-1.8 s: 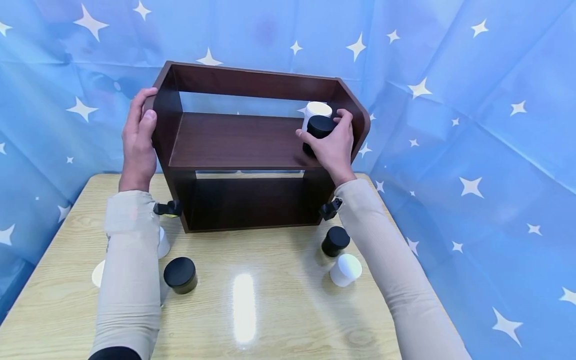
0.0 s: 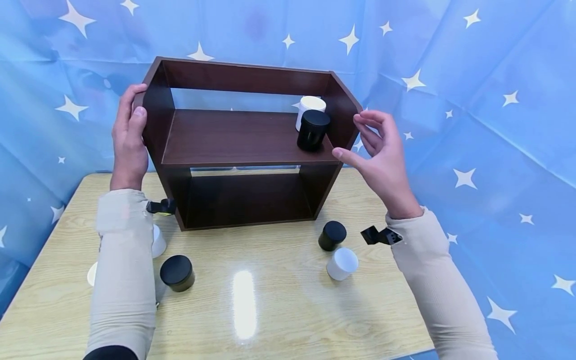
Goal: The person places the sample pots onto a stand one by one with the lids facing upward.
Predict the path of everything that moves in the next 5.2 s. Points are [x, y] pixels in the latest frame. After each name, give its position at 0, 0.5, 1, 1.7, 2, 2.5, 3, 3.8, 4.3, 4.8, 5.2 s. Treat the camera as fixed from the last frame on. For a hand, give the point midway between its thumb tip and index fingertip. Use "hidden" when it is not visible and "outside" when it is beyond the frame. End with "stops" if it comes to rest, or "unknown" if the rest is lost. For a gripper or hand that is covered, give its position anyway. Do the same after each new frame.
right hand: [355, 131] [366, 147] [376, 169] [359, 200] [355, 211] [356, 236] [352, 249] [345, 257] [344, 258] [341, 262] [342, 262]

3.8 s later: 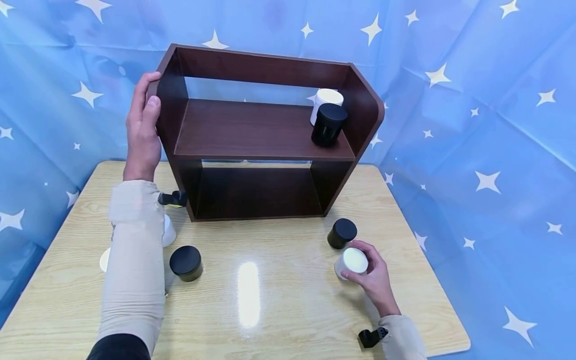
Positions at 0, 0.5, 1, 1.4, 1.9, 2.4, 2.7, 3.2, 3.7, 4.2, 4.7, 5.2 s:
white sample pot: [351, 264] [352, 263] [351, 263] [352, 264] [356, 261] [368, 250] [373, 241] [368, 228] [358, 214] [341, 194] [322, 167] [298, 134]
right hand: [356, 257] [354, 258] [351, 261] [352, 262] [356, 258] [368, 246] [371, 237] [365, 223] [356, 210] [338, 191] [319, 163] [298, 128]

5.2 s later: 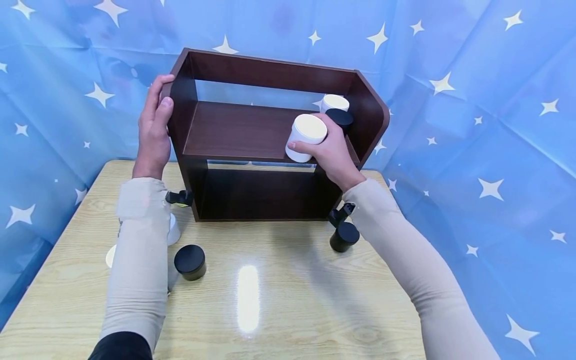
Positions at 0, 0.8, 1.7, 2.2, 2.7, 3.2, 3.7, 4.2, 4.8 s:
white sample pot: [305, 137] [294, 123] [293, 116] stops
right hand: [305, 132] [293, 115] [297, 106] [298, 104] [298, 103] [298, 103] [299, 99] [299, 87] [304, 69]

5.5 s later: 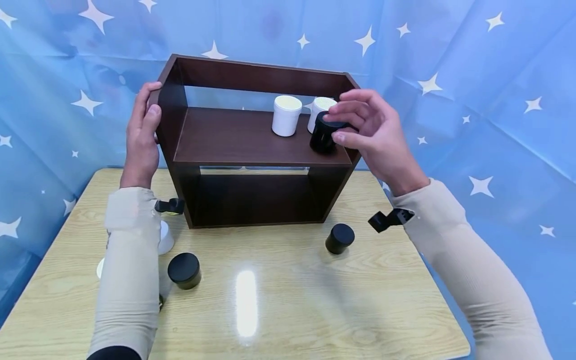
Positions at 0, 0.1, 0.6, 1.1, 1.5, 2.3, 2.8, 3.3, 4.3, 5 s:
right hand: [345, 115] [348, 124] [348, 160] [348, 178] [346, 185] [347, 207] [345, 216] [344, 224] [342, 235] [337, 235]

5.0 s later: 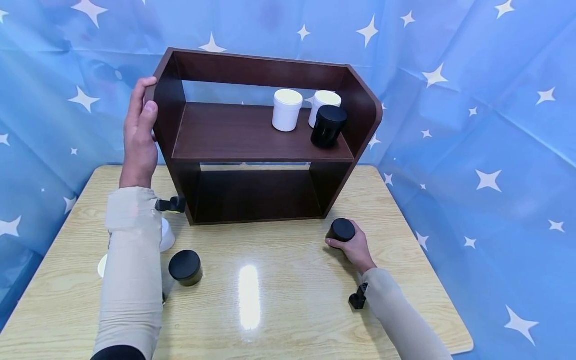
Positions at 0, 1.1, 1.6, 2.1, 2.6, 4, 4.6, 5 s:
black sample pot: [340, 233] [339, 228] [331, 220] [320, 209] [309, 190] [294, 138] [291, 130] [291, 128]
right hand: [339, 232] [336, 224] [327, 217] [315, 208] [302, 189] [292, 134] [292, 124] [294, 121]

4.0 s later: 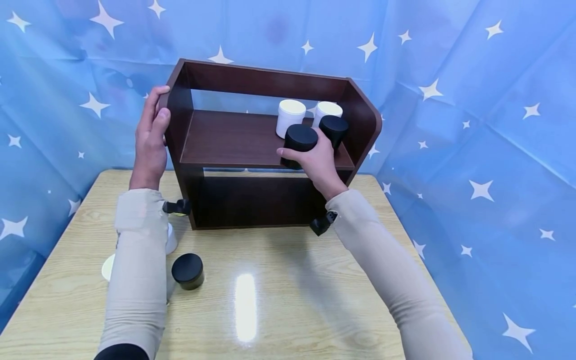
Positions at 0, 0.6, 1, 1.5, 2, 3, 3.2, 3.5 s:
black sample pot: [298, 145] [295, 137] stops
right hand: [296, 141] [296, 131] [298, 129] [298, 127] [299, 127] [299, 113] [301, 110] [314, 100]

